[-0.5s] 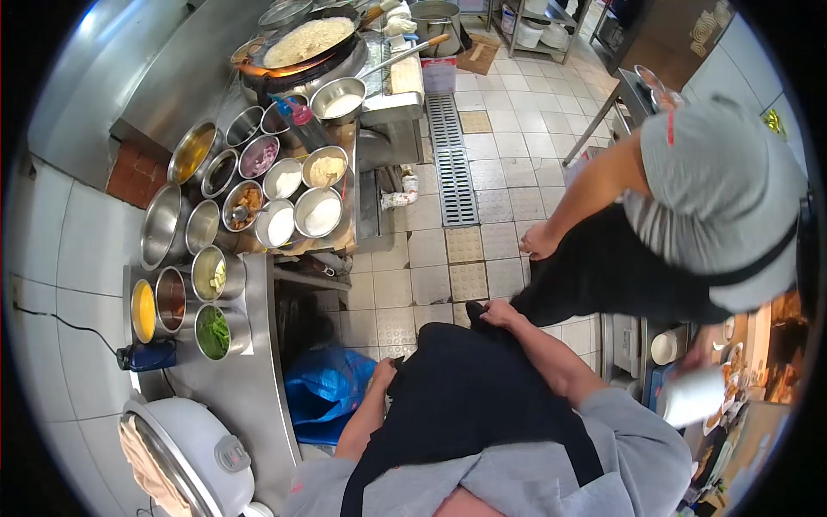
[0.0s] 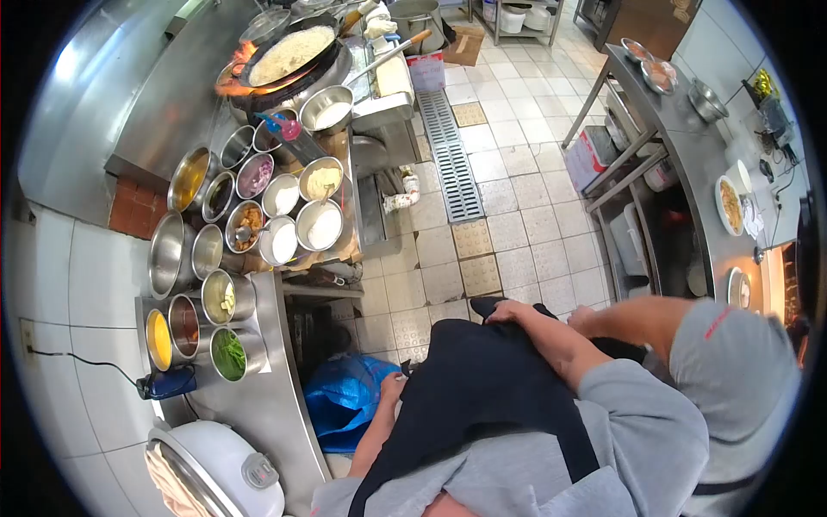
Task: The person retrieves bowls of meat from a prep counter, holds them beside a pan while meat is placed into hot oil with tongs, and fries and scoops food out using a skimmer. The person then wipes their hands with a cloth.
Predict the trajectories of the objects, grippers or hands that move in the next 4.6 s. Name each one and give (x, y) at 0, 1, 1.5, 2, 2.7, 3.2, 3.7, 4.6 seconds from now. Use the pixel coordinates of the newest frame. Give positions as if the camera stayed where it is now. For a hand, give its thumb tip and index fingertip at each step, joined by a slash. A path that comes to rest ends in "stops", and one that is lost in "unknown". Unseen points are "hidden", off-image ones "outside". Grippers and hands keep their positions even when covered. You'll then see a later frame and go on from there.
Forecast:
left hand: (409, 378)/(400, 373) (471, 310)/(461, 303) (490, 286)/(481, 280) (480, 356)/(473, 360) (550, 205)/(543, 207) (538, 83)/(535, 84) (507, 33)/(506, 36) outside
right hand: (490, 319)/(496, 312) (578, 283)/(580, 287) (593, 258)/(593, 263) (600, 275)/(598, 281) (640, 160)/(637, 160) (623, 55)/(619, 55) outside (570, 25)/(571, 28)

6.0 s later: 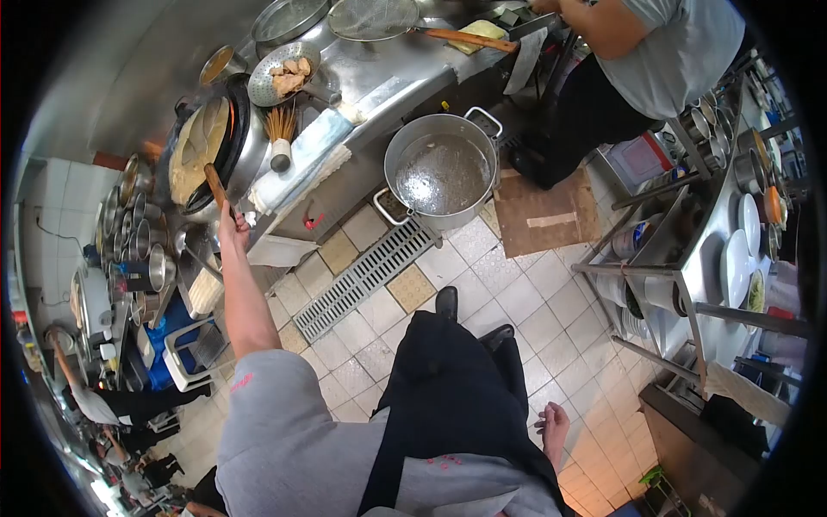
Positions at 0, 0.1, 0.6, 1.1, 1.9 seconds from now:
left hand: (225, 200)/(233, 208) (227, 199)/(235, 207) (246, 223)/(220, 231) (516, 336)/(528, 311) (584, 375)/(584, 365)
right hand: (549, 406)/(548, 405) (550, 408)/(549, 407) (547, 422)/(545, 421) (527, 447)/(522, 447) (543, 483)/(534, 484)

